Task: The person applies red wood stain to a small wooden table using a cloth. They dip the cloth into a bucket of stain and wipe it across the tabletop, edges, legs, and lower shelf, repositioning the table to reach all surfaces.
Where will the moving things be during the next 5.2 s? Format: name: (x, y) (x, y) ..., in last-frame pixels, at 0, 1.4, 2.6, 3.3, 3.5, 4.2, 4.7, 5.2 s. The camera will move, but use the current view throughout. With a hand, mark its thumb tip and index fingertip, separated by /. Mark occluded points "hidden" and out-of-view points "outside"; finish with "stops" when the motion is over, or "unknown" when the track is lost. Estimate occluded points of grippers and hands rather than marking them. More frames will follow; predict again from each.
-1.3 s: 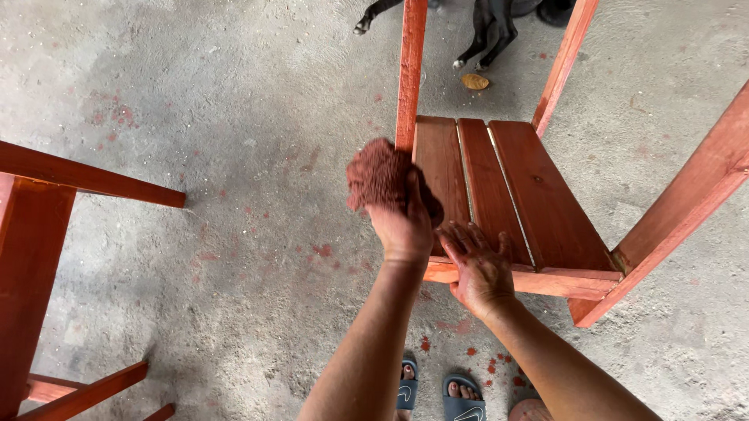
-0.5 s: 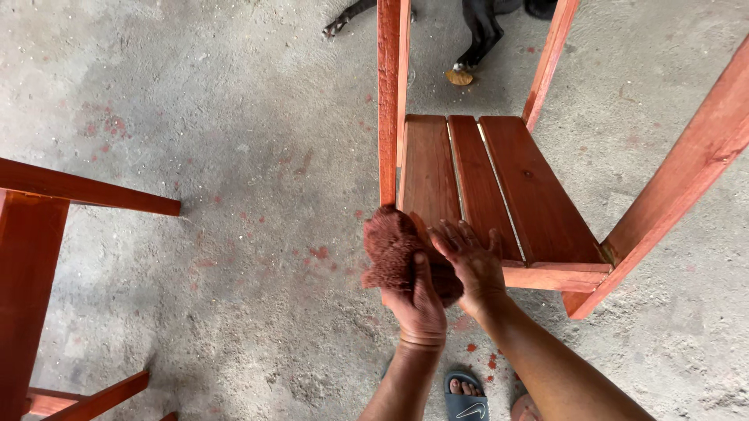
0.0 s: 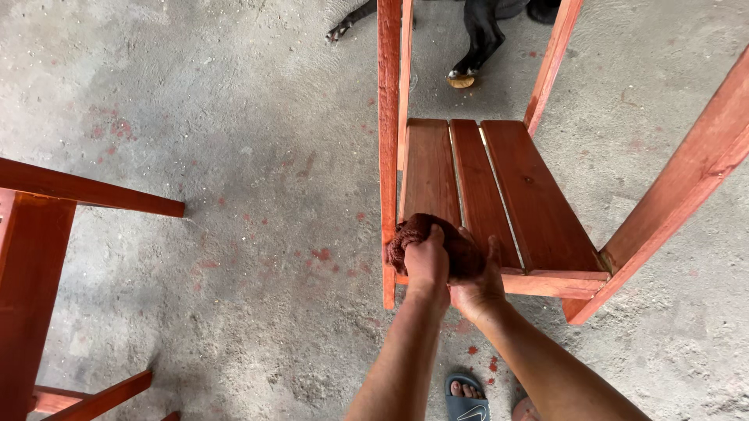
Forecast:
red-stained cloth: (431, 242) (456, 16) (424, 248) (435, 213) (433, 229) (438, 232) (479, 271) (549, 263)
left hand: (434, 225)/(440, 229) outside (432, 240)/(427, 230) (453, 220)/(446, 215) (421, 228)/(424, 226) (408, 103)/(401, 111) (401, 78)/(397, 90) (422, 77)/(419, 90)
right hand: (444, 271)/(440, 244) (446, 291)/(431, 238) (443, 269)/(438, 227) (429, 282)/(448, 226) (429, 279)/(443, 224) (435, 266)/(449, 228) (459, 289)/(495, 256) (569, 269)/(578, 251)

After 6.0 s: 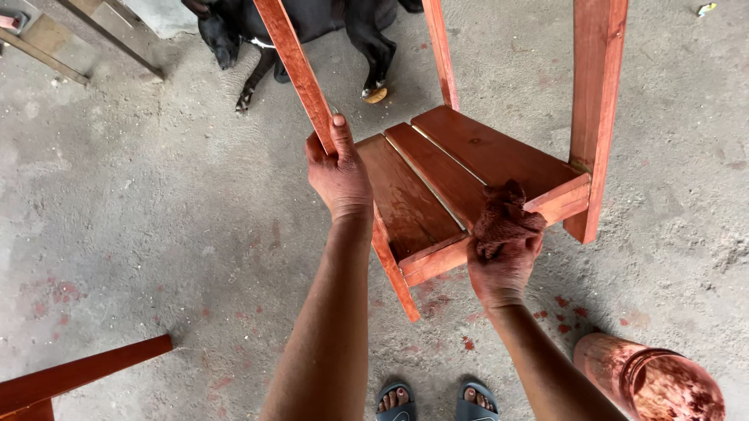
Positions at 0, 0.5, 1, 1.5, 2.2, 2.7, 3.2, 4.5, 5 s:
red-stained cloth: (506, 220) (496, 218) (571, 221) (499, 240) (606, 198) (526, 243) (548, 238) (534, 239) (553, 239)
left hand: (337, 115)/(338, 127) (378, 165)/(350, 134) (474, 245)/(470, 198) (474, 245)/(475, 214) (477, 253)/(473, 190) (467, 247)/(463, 185) (466, 247)/(463, 186) stops
right hand: (474, 234)/(505, 206) (473, 232)/(469, 213) (551, 213)/(559, 218) (486, 232)/(493, 240) (583, 182)/(600, 176) (534, 243)/(543, 236) (558, 220)/(565, 210) (561, 223)/(549, 204) (563, 228)/(562, 210)

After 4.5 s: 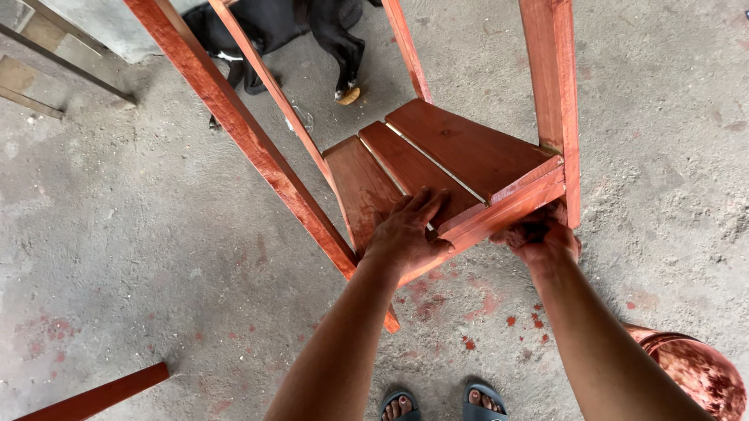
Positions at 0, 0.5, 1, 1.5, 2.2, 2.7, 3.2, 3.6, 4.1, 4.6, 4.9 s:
red-stained cloth: (532, 229) (550, 228) (626, 222) (593, 221) outside outside outside outside (558, 96) (549, 95) outside
left hand: (451, 253)/(443, 189) (451, 247)/(442, 186) (453, 247)/(444, 183) (452, 247)/(445, 182) (462, 254)/(455, 192) (465, 265)/(458, 205) (464, 266)/(458, 203) (468, 260)/(461, 197) (470, 261)/(462, 198) (464, 253)/(459, 189) (467, 253)/(461, 191)
right hand: (558, 210)/(544, 192) (560, 216)/(557, 197) (619, 226)/(620, 219) (584, 213)/(586, 197) outside unknown

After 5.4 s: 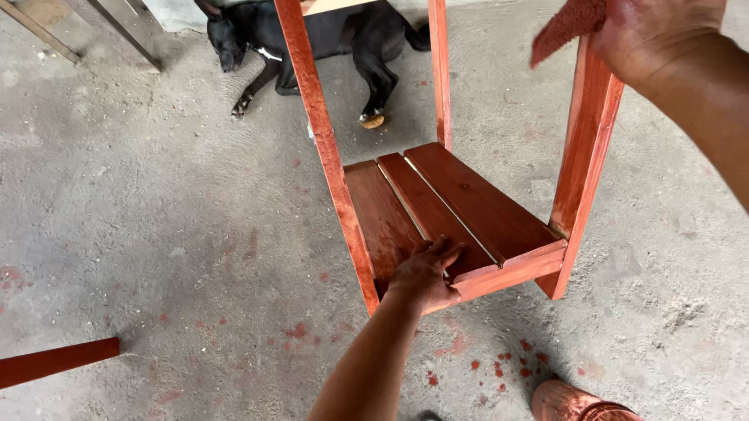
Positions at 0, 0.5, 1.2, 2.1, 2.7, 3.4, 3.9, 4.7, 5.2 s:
red-stained cloth: (576, 23) (568, 114) (560, 208) (553, 198) (565, 216) (543, 222) (550, 207) (558, 234) (486, 246)
left hand: (456, 301)/(463, 243) (452, 301)/(460, 241) (454, 302)/(462, 241) (449, 293)/(458, 235) (451, 283)/(460, 225) (447, 275)/(455, 219) (448, 266)/(454, 209) (439, 270)/(450, 213) (447, 263)/(453, 206)

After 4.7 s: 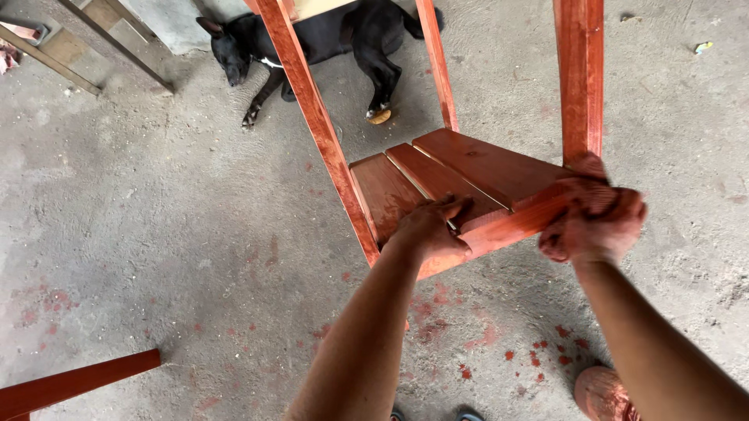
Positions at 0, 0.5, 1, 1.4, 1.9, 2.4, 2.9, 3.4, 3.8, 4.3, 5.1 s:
red-stained cloth: (589, 208) (510, 227) (550, 215) (592, 193) (579, 207) (577, 171) (576, 175) (574, 174) (571, 11) outside (595, 210)
left hand: (463, 259)/(468, 199) (470, 251)/(470, 191) (468, 261)/(475, 199) (477, 259)/(482, 198) (481, 261)/(485, 201) (476, 276)/(479, 213) (475, 275)/(477, 212) (482, 276)/(482, 211) (478, 274)/(480, 210) (480, 283)/(483, 219) (483, 283)/(485, 222)
right hand: (564, 201)/(602, 197) (492, 229)/(510, 214) (534, 210)/(561, 201) (587, 178)/(614, 171) (557, 203)/(566, 179) (551, 184)/(553, 177) (542, 177)/(543, 173) (561, 173)/(565, 174) (584, 53)/(598, 26) outside (567, 201)/(573, 184)

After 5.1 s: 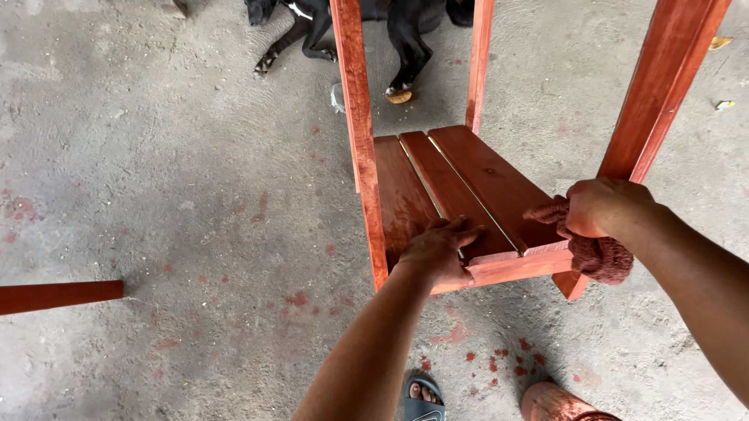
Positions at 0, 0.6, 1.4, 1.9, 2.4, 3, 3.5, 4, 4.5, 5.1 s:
red-stained cloth: (591, 240) (569, 229) (497, 241) (513, 242) (408, 274) (529, 273) (561, 266) (445, 274) (423, 272) (427, 276)
left hand: (468, 286)/(484, 227) (469, 282)/(484, 221) (416, 245)/(421, 233) (357, 114)/(386, 129) (363, 103)/(391, 109) (362, 115)/(392, 120) (361, 116)/(390, 119) (361, 114)/(389, 117) (363, 116)/(391, 122) (369, 110)/(395, 114)
right hand: (567, 224)/(576, 210) (559, 222)/(565, 202) (495, 234)/(510, 222) (513, 238)/(532, 224) (397, 290)/(415, 263) (582, 276)/(524, 254) (590, 265)/(578, 274) (428, 281)/(445, 268) (407, 302)/(419, 289) (419, 297)/(441, 268)

